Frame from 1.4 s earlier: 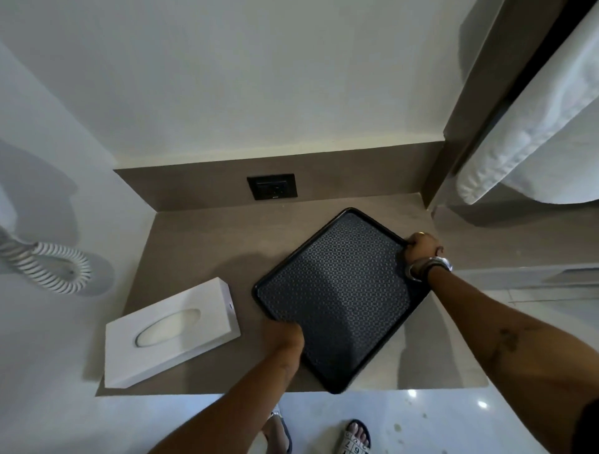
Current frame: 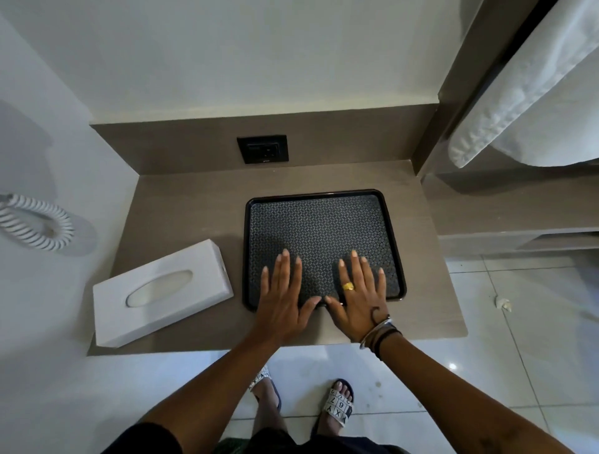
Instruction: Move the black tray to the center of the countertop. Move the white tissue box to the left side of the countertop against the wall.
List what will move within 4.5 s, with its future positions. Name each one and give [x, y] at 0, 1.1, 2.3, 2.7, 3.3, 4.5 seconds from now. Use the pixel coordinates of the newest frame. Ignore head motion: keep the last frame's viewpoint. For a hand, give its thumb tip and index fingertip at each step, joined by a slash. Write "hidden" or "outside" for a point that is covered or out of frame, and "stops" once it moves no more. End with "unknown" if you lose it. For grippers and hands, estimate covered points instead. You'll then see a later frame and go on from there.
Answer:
black rectangular tray: [321, 247] [317, 206] stops
white tissue box: [160, 292] [160, 292] [165, 288] [152, 267] [141, 221] [132, 204]
left hand: [315, 294]/[296, 261] [304, 247]/[285, 219] [172, 325]/[161, 254] [174, 290]/[140, 235] [172, 219]/[117, 206] [175, 230]/[148, 206]
right hand: [327, 295]/[343, 264] [312, 245]/[325, 223] [231, 330]/[240, 288] [232, 328]/[241, 287] [234, 328]/[242, 287] [233, 324]/[242, 285]

